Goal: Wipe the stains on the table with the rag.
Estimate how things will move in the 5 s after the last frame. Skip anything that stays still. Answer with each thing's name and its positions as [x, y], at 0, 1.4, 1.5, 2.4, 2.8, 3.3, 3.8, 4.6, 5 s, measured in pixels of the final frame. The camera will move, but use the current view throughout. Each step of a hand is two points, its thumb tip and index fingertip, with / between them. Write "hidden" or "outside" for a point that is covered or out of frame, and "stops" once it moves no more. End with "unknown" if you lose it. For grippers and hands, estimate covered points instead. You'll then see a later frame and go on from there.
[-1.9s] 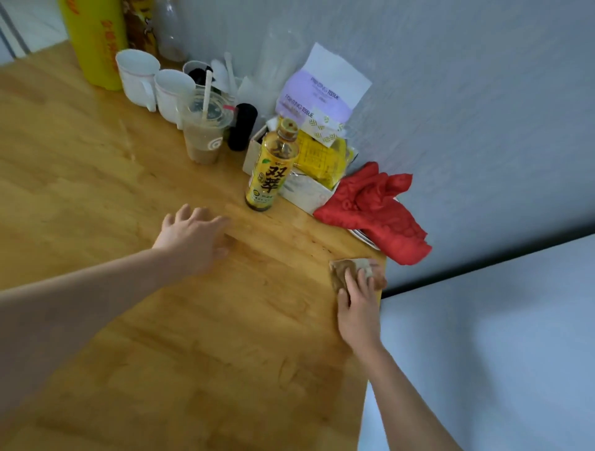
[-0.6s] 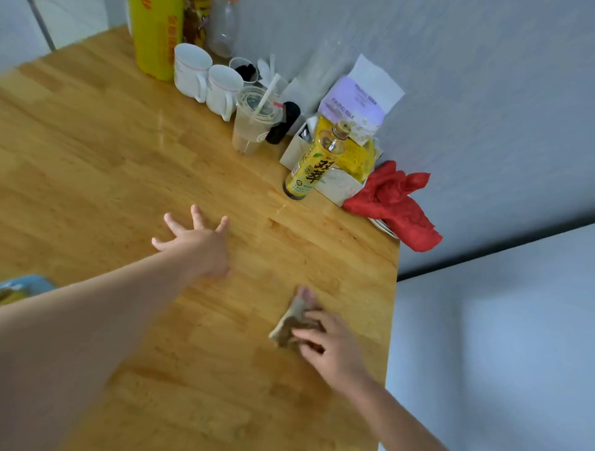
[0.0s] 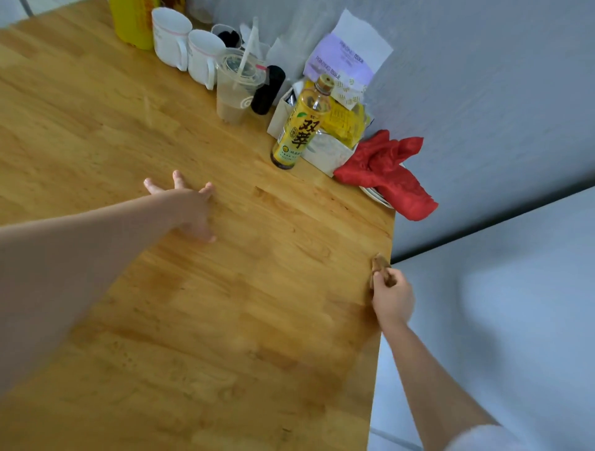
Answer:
brown rag: [379, 272] [272, 339] [330, 279] [263, 231] [210, 353] [312, 347] [359, 353] outside outside
left hand: [221, 240]/[211, 181] [235, 297]/[231, 230] [234, 297]/[229, 230] [166, 241]/[205, 217] [188, 244]/[214, 222] [198, 282]/[215, 234] [226, 359]/[244, 287] [223, 359]/[243, 287] [166, 359]/[192, 323]
right hand: [378, 271]/[378, 272] [277, 349]/[268, 336] [332, 273]/[334, 266] [263, 227]/[267, 219] [217, 366]/[210, 346] [313, 356]/[311, 342] [357, 345]/[359, 331] outside outside

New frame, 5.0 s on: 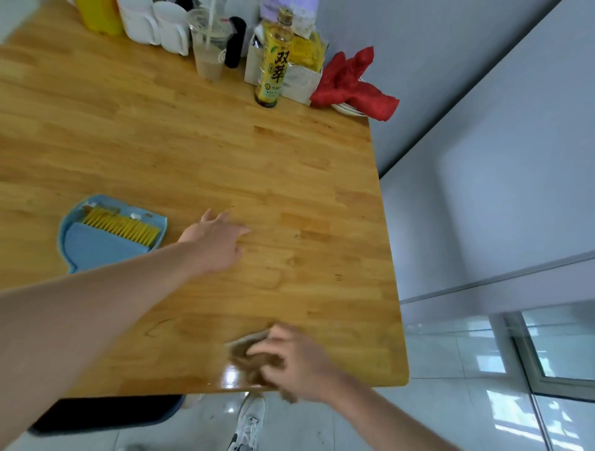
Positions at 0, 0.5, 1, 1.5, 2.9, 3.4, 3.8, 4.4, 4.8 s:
brown rag: [256, 358] [249, 267] [276, 208] [249, 192] [321, 312] [323, 331] [376, 340] [368, 264] [274, 365]
left hand: [245, 245]/[251, 224] [174, 207]/[195, 186] [180, 187]/[189, 180] [178, 187]/[183, 185] [237, 269]/[256, 234] [238, 269]/[253, 231] [258, 292]/[260, 234] [249, 291]/[262, 234] [250, 292]/[262, 235]
right hand: [264, 361]/[251, 343] [250, 264]/[245, 253] [280, 206]/[281, 196] [250, 189]/[252, 180] [324, 317]/[329, 304] [322, 338]/[323, 322] [375, 355]/[377, 338] [374, 266]/[368, 255] [284, 371]/[274, 356]

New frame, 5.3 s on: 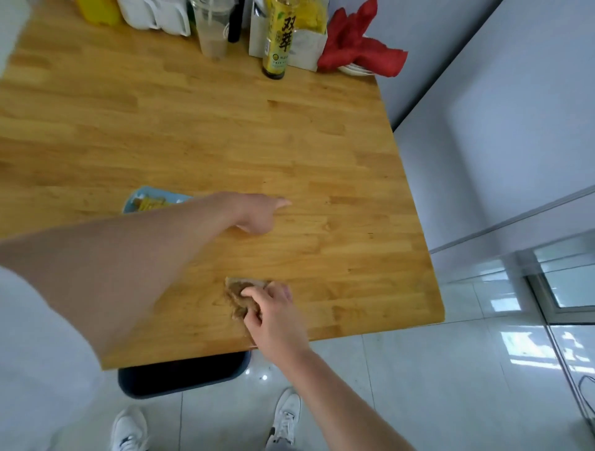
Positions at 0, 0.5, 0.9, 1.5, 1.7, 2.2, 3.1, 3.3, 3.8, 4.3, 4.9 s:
brown rag: [244, 298] [175, 273] [180, 301] [393, 284] [395, 299] [339, 315] [176, 299] outside outside outside [156, 296]
blue dustpan with yellow-bristled brush: [153, 203] [149, 227] [158, 221] [372, 238] [384, 253] [371, 248] stops
left hand: [268, 220]/[286, 201] [185, 234]/[151, 174] [196, 243]/[165, 167] [385, 265]/[379, 195] [389, 280]/[396, 214] [294, 223]/[282, 185] [10, 261]/[44, 203] [6, 261]/[42, 202] [15, 257]/[44, 197] [14, 258]/[45, 198] [20, 255]/[53, 197]
right hand: [252, 309]/[244, 294] [178, 282]/[180, 264] [185, 298]/[182, 285] [399, 280]/[400, 270] [401, 296]/[402, 284] [341, 315]/[345, 302] [170, 304]/[187, 294] outside outside outside [155, 301]/[160, 285]

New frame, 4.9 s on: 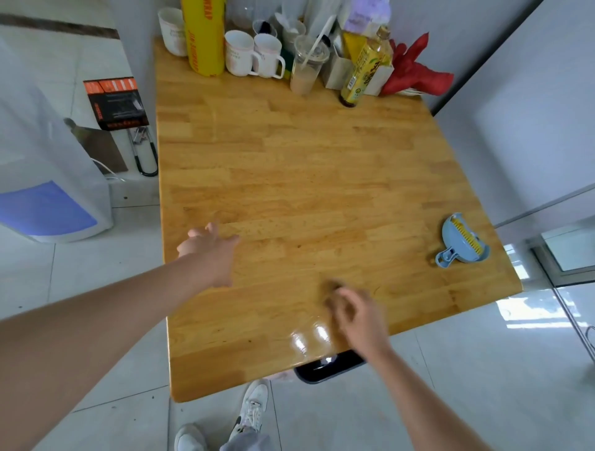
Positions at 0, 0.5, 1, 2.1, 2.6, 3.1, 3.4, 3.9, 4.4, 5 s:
brown rag: [336, 299] [381, 269] [398, 232] [231, 296] [259, 305] [198, 315] [300, 338] [271, 307] [284, 288] [235, 192]
left hand: [237, 281]/[239, 232] [257, 246]/[239, 193] [255, 244]/[238, 192] [251, 242]/[233, 192] [255, 244]/[233, 192] [255, 243]/[236, 191] [234, 228]/[237, 201] [193, 165]/[215, 133] [197, 166]/[222, 126] [202, 167]/[223, 126]
right hand: [337, 303]/[334, 290] [380, 268]/[385, 258] [399, 236]/[406, 233] [232, 297]/[237, 283] [259, 313]/[267, 300] [197, 318]/[207, 301] [298, 344]/[309, 339] [261, 311]/[273, 313] [271, 291]/[283, 296] [224, 199]/[231, 193]

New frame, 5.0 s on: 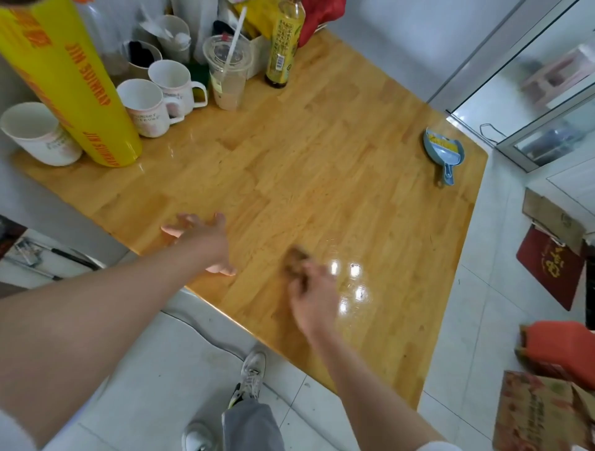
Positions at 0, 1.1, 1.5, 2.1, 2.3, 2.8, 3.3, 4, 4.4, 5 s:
brown rag: [297, 265] [332, 229] [270, 239] [388, 205] [280, 213] [279, 200] [284, 173] [279, 125] [267, 112] [258, 95]
left hand: [242, 267]/[214, 208] [240, 219]/[203, 161] [240, 216]/[200, 159] [244, 211]/[214, 153] [245, 191]/[206, 135] [247, 189]/[203, 137] [247, 185]/[204, 133] [245, 187]/[207, 133] [245, 186]/[206, 132] [229, 169]/[218, 122]
right hand: [295, 280]/[293, 268] [337, 235]/[336, 220] [281, 246]/[270, 234] [386, 208]/[388, 201] [283, 219]/[278, 206] [289, 207]/[279, 198] [294, 180]/[285, 173] [280, 134]/[280, 126] [271, 121]/[271, 112] [260, 91]/[257, 83]

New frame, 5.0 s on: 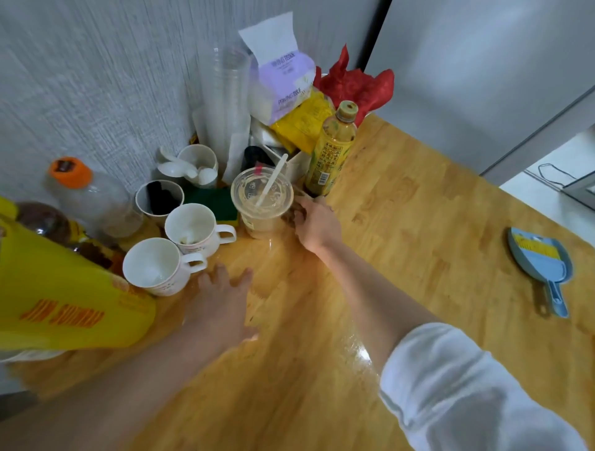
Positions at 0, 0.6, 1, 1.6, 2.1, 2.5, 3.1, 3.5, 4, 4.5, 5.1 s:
brown rag: [296, 212] [300, 283] [477, 295] [281, 275] [308, 217] [334, 274] [346, 275] [290, 283] [241, 293] [219, 320] [62, 408]
clear plastic cup with straw: [262, 203] [262, 203] [262, 203] [265, 200] [275, 170] [289, 188] [292, 196] stops
yellow roll of cling film: [60, 293] [60, 293] [60, 293] [60, 293] [60, 293] [60, 293] [60, 293] [60, 293] [60, 293] outside outside
left hand: [262, 331]/[249, 262] [264, 328]/[249, 261] [264, 329]/[250, 260] [274, 226]/[242, 163] [292, 187]/[258, 117] [305, 204]/[276, 135] [270, 210]/[260, 182] [198, 345]/[201, 334] [47, 370]/outside [6, 358]/outside outside
right hand: [299, 209]/[294, 196] [308, 301]/[304, 282] [474, 306]/[482, 303] [286, 278]/[281, 261] [314, 220]/[315, 209] [342, 280]/[336, 265] [351, 281]/[354, 263] [297, 286]/[293, 268] [248, 297]/[250, 277] [218, 317]/[225, 297] [64, 413]/[60, 390]

